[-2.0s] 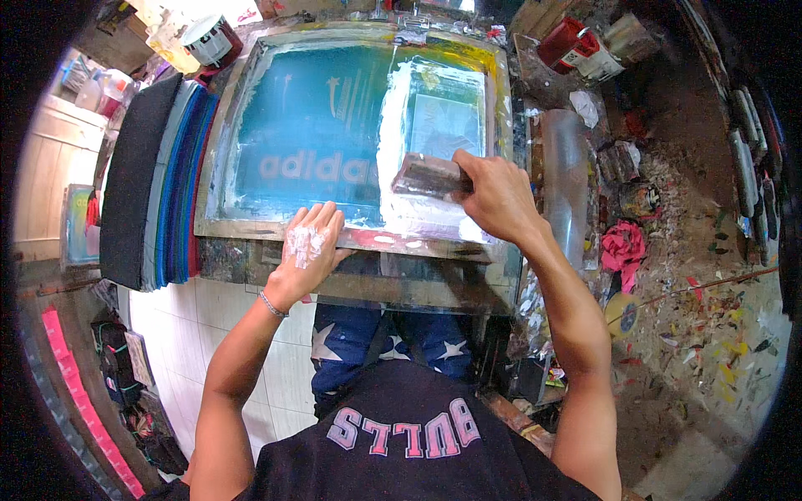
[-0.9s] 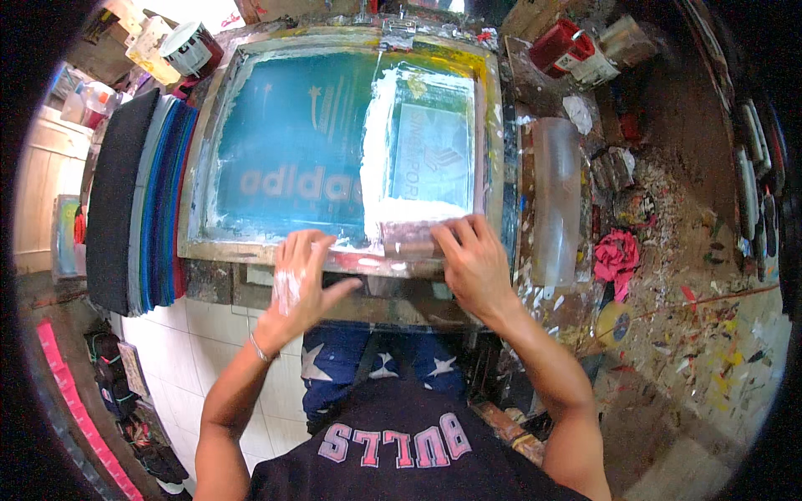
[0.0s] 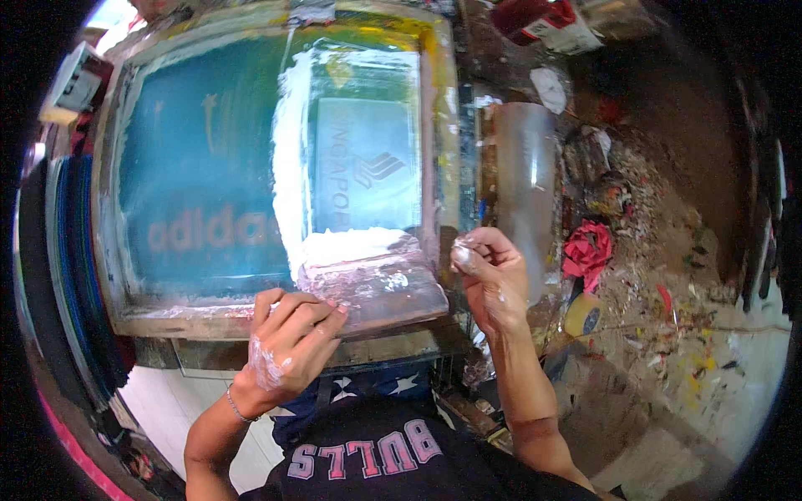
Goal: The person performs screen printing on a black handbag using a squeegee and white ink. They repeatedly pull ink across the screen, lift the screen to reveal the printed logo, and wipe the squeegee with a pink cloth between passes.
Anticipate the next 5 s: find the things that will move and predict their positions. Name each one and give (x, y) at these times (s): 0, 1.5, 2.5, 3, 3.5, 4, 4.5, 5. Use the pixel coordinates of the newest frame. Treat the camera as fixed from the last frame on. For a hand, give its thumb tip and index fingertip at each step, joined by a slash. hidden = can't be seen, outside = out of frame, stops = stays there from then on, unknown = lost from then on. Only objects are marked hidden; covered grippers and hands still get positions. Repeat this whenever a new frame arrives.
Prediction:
wooden squeegee: (373, 291) (351, 217) (354, 172) (351, 41) (356, 200) (346, 23) (336, 237) (352, 231)
wooden printing screen with teal mesh: (276, 169) (244, 172) (252, 169) (251, 166) stops
left hand: (331, 337)/(340, 312) (278, 309)/(259, 287) (275, 312)/(259, 293) (276, 317)/(261, 295) (276, 318)/(263, 295) (278, 324)/(264, 299) (276, 315)/(260, 293) (276, 309)/(260, 287)
right hand: (456, 253)/(462, 238) (375, 225)/(380, 206) (376, 188)/(372, 175) (377, 46)/(374, 33) (386, 188)/(379, 176) (368, 39)/(366, 21) (354, 222)/(340, 215) (387, 241)/(381, 230)

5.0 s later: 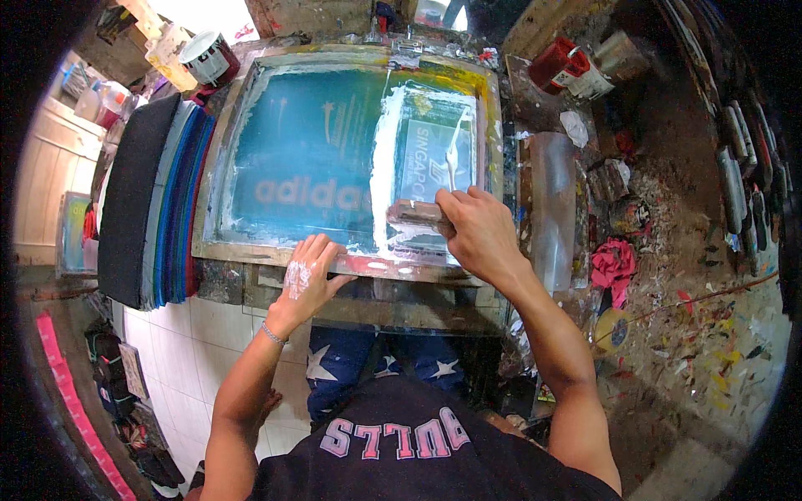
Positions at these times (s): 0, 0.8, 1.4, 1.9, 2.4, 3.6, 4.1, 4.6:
wooden squeegee: (424, 214) (436, 100) (428, 221) (429, 96) (418, 231) hidden hidden outside
wooden printing screen with teal mesh: (351, 158) (356, 160) (350, 158) (352, 160) (356, 161) hidden (381, 16) (348, 4)
black bag with white Singapore logo: hidden hidden hidden hidden hidden (435, 176) (440, 175) (235, 206)
left hand: (346, 278)/(340, 253) (341, 285)/(337, 259) (347, 276)/(340, 253) (343, 285)/(337, 260) (345, 272)/(338, 250) (416, 262)/(420, 245) (421, 239)/(417, 234) (132, 193)/(140, 192)
right hand: (448, 226)/(445, 215) (455, 106)/(450, 95) (449, 222)/(447, 215) (447, 101)/(445, 96) (441, 235)/(439, 226) unknown

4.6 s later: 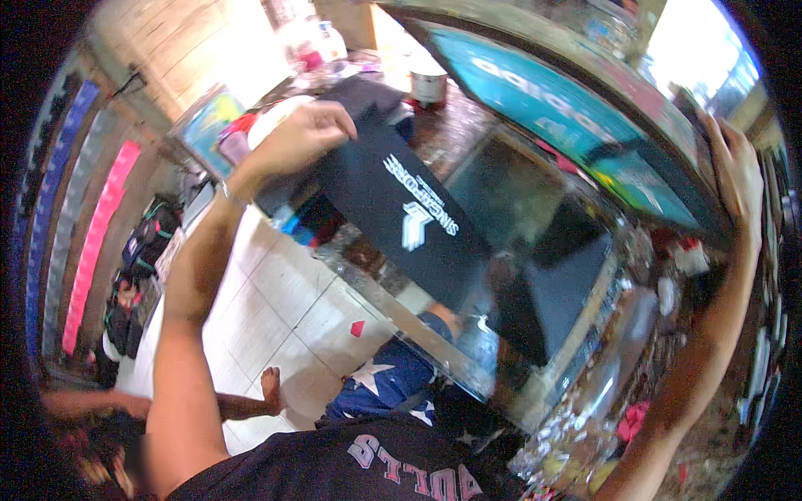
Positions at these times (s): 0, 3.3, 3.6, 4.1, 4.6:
wooden squeegee: (690, 109) hidden (600, 266) (539, 296) (555, 273)
wooden printing screen with teal mesh: (564, 119) (619, 155) (560, 213) (502, 234) (504, 236)
left hand: (338, 135)/(340, 139) (517, 295)/(536, 220) (465, 240)/(495, 212) (441, 316)/(455, 295) (441, 318)/(455, 298)
right hand: (706, 136)/(705, 109) (688, 90)/(700, 113) (604, 278)/(629, 272) (548, 313)/(559, 300) (565, 288)/(566, 280)

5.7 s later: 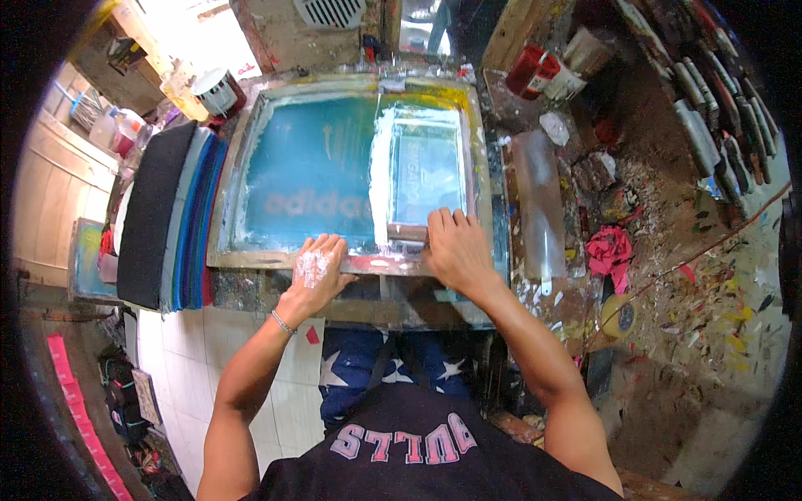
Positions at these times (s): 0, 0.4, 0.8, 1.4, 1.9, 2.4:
wooden squeegee: (417, 233) (425, 204) (419, 218) (417, 234) stops
wooden printing screen with teal mesh: (348, 173) (343, 152) (349, 167) (353, 177) stops
left hand: (349, 277)/(341, 254) (341, 255)/(323, 226) (348, 279)/(338, 255) (345, 296)/(340, 272) stops
right hand: (429, 242)/(435, 229) (444, 220)/(450, 203) (432, 235)/(439, 214) (441, 240)/(437, 232) (442, 245)/(436, 234) (440, 250)/(435, 237)

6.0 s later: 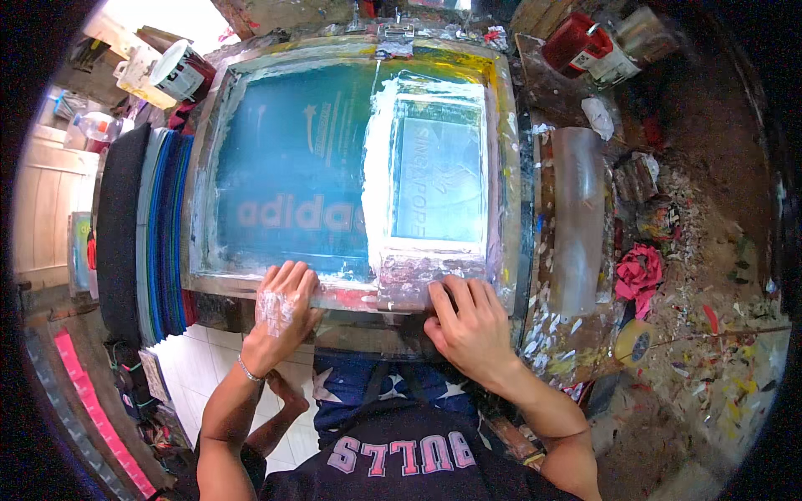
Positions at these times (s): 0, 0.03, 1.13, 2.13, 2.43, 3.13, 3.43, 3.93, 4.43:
wooden squeegee: (430, 282) (430, 280) (432, 276) (433, 275) (431, 266) (429, 219) (429, 244) (429, 72) (422, 207)
left hand: (314, 309)/(310, 286) (315, 309)/(311, 287) (310, 314)/(312, 289) (313, 317)/(316, 292) (317, 315)/(316, 293) (329, 294)/(322, 271) (329, 295)/(324, 273) (327, 303)/(322, 282) (328, 303)/(322, 282)
right hand: (438, 318)/(436, 286) (437, 318)/(435, 287) (440, 317)/(435, 282) (442, 318)/(438, 283) (443, 309)/(438, 270) (466, 224)/(461, 213) (453, 252)/(449, 243) (457, 82)/(451, 70) (450, 208)/(442, 196)

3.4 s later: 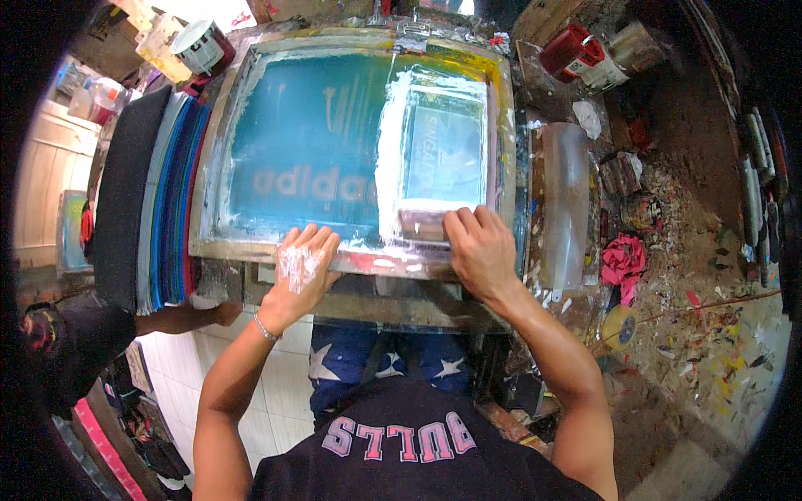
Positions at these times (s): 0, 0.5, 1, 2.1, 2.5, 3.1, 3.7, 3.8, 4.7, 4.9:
wooden squeegee: (434, 224) (439, 72) (428, 191) (429, 206) (437, 214) (436, 198) (434, 57) (432, 60) (435, 79) (444, 100)
right hand: (456, 232)/(453, 224) (464, 83)/(459, 72) (453, 193)/(447, 182) (459, 216)/(459, 205) (466, 225)/(460, 211) (454, 209)/(448, 197) (452, 69)/(448, 49) (447, 74)/(442, 56) (454, 82)/(449, 70) (458, 116)/(465, 101)

